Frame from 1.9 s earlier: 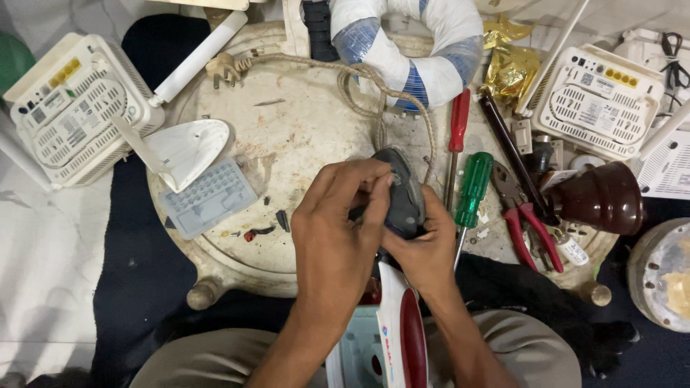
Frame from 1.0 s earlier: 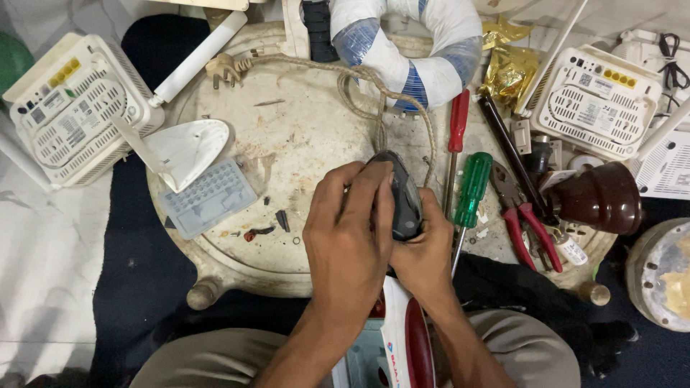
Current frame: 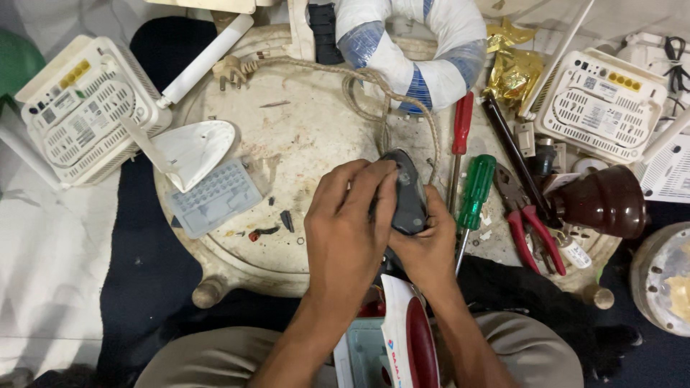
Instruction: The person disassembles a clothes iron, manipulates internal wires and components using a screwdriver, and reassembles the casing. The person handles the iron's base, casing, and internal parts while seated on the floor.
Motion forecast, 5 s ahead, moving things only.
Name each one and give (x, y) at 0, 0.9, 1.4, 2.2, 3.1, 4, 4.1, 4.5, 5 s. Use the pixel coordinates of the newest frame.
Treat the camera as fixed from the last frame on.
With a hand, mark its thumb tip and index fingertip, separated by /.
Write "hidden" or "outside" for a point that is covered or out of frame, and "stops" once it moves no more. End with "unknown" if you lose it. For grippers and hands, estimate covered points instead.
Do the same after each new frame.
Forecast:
dark grey clothes iron base: (401, 211) (393, 213) (394, 214) (394, 214) (398, 219) (401, 221) (404, 219) (419, 218) (418, 215)
yellow screwdriver: hidden hidden hidden hidden hidden (340, 294) (340, 294) (341, 282) (341, 266)
left hand: (392, 181)/(384, 161) (385, 178)/(386, 156) (384, 178)/(389, 156) (384, 177)/(389, 160) (389, 184)/(392, 166) (333, 224)/(336, 215) (331, 250)/(332, 245) (346, 267)/(349, 270) (321, 281)/(321, 272)
right hand: (374, 220)/(395, 195) (375, 221)/(392, 191) (376, 223)/(393, 196) (375, 222)/(390, 194) (380, 229)/(400, 200) (388, 219)/(408, 193) (392, 216)/(410, 193) (408, 210)/(428, 183) (408, 210)/(426, 184)

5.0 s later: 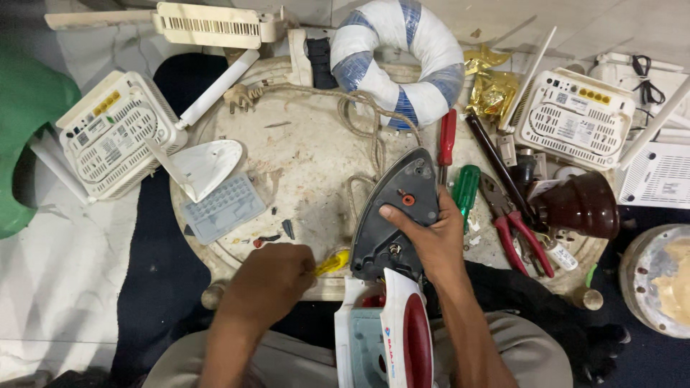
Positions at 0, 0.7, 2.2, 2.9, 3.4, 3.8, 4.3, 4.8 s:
dark grey clothes iron base: (396, 216) (383, 218) (378, 220) (380, 220) (381, 219) (377, 221) (383, 219) (386, 218)
yellow screwdriver: (329, 264) (327, 172) (356, 185) (351, 171) (360, 171) (368, 171) (375, 180) (378, 179)
left hand: (310, 277)/(311, 270) (353, 200)/(347, 173) (370, 190)/(368, 164) (374, 192)/(387, 156) (374, 186)/(372, 143) (368, 184)/(365, 151) (382, 192)/(367, 169) (391, 207)/(381, 184)
right hand: (386, 211)/(402, 189) (370, 216)/(385, 192) (364, 223)/(379, 197) (364, 224)/(378, 198) (362, 225)/(377, 199) (361, 226)/(375, 202) (364, 223)/(378, 196) (369, 223)/(381, 196)

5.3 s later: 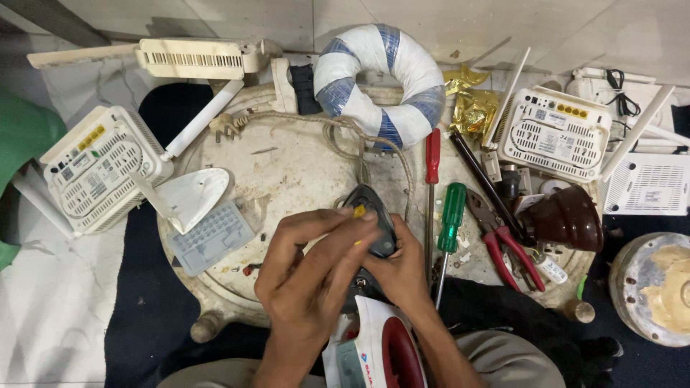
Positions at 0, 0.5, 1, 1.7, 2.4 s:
yellow screwdriver: (359, 221) (356, 229) (350, 225) (337, 223) (337, 229)
left hand: (371, 240)/(364, 217) (365, 234)/(361, 206) (357, 232)/(345, 207) (341, 244)/(339, 215) (342, 250)/(328, 229)

